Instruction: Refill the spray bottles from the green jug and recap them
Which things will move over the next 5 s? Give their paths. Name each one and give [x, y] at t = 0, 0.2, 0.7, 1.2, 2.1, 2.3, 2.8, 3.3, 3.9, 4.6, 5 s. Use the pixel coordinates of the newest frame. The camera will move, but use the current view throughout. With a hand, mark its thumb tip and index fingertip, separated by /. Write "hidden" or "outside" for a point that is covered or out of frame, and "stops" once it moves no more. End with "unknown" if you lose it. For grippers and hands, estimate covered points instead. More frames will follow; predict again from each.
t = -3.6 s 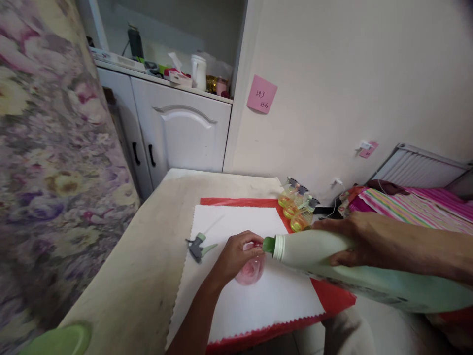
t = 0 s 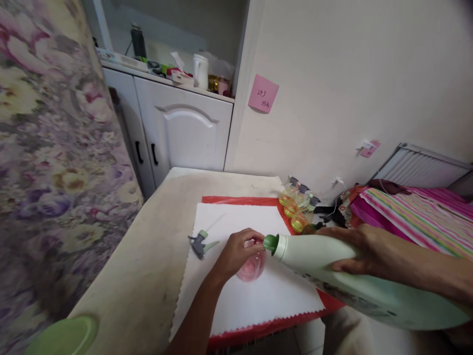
pale green detergent jug: [362, 279] [359, 290] [334, 264] [263, 208] [258, 209] stops
round pink translucent bottle: [251, 263] [252, 263] [255, 260] [255, 258] [255, 258] [253, 261] [281, 263] [262, 269] [258, 272] stops
grey and green trigger spray head: [199, 245] [199, 245] [199, 245] [199, 245] [199, 245] [199, 245] [199, 245] [200, 248] [199, 249] [207, 267] [213, 323]
left hand: [263, 247]/[267, 243] [264, 248]/[267, 243] [259, 247]/[265, 241] [259, 247]/[264, 238] [258, 250]/[261, 239] [257, 254]/[260, 240] [210, 233]/[215, 231] [197, 259]/[202, 243] [198, 260]/[201, 248] [216, 271]/[210, 265] [186, 322]/[209, 301]
right hand: [337, 260]/[323, 233] [338, 276]/[315, 243] [342, 252]/[334, 224] [279, 208]/[285, 193] [256, 280]/[264, 244] [246, 280]/[256, 241] [280, 274]/[288, 245] [261, 286]/[266, 250] [255, 290]/[264, 251] stops

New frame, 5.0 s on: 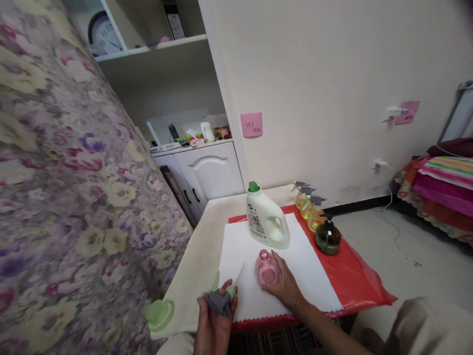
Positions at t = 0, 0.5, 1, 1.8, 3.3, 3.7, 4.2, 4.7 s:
round pink translucent bottle: [268, 270] [267, 271] [268, 272] [270, 274] [267, 286] stops
grey and green trigger spray head: [220, 301] [211, 295] [201, 273] [258, 248] [251, 254] [252, 252] [256, 253] [256, 253]
left hand: [203, 297]/[220, 289] [220, 306]/[207, 283] [215, 274]/[209, 265] [266, 255]/[260, 245] [259, 265]/[252, 254] [258, 264]/[252, 254] [257, 265]/[251, 255] [256, 265]/[248, 257]
right hand: [265, 287]/[273, 252] [265, 287]/[272, 253] [267, 286]/[272, 253] [268, 286]/[272, 253] [266, 300]/[267, 260] [267, 302]/[267, 261] [266, 306]/[265, 263] [269, 304]/[265, 266]

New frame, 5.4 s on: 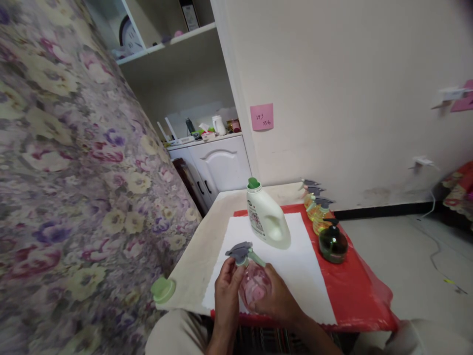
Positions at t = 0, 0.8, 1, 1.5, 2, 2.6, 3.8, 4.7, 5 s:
round pink translucent bottle: [255, 287] [255, 289] [255, 291] [257, 293] [260, 297] [271, 301] [348, 270] stops
grey and green trigger spray head: [242, 253] [242, 255] [242, 256] [245, 258] [251, 266] [263, 269] [347, 245] stops
left hand: [243, 264]/[237, 256] [245, 265]/[239, 256] [247, 266]/[242, 256] [249, 267]/[249, 256] [255, 272]/[254, 260] [268, 278]/[270, 261] [253, 277]/[253, 272] stops
right hand: [253, 305]/[254, 264] [253, 305]/[254, 262] [253, 310]/[253, 265] [256, 312]/[254, 266] [264, 322]/[258, 266] [272, 328]/[263, 272] [337, 272]/[359, 257] [337, 274]/[357, 254] [336, 273]/[356, 253]

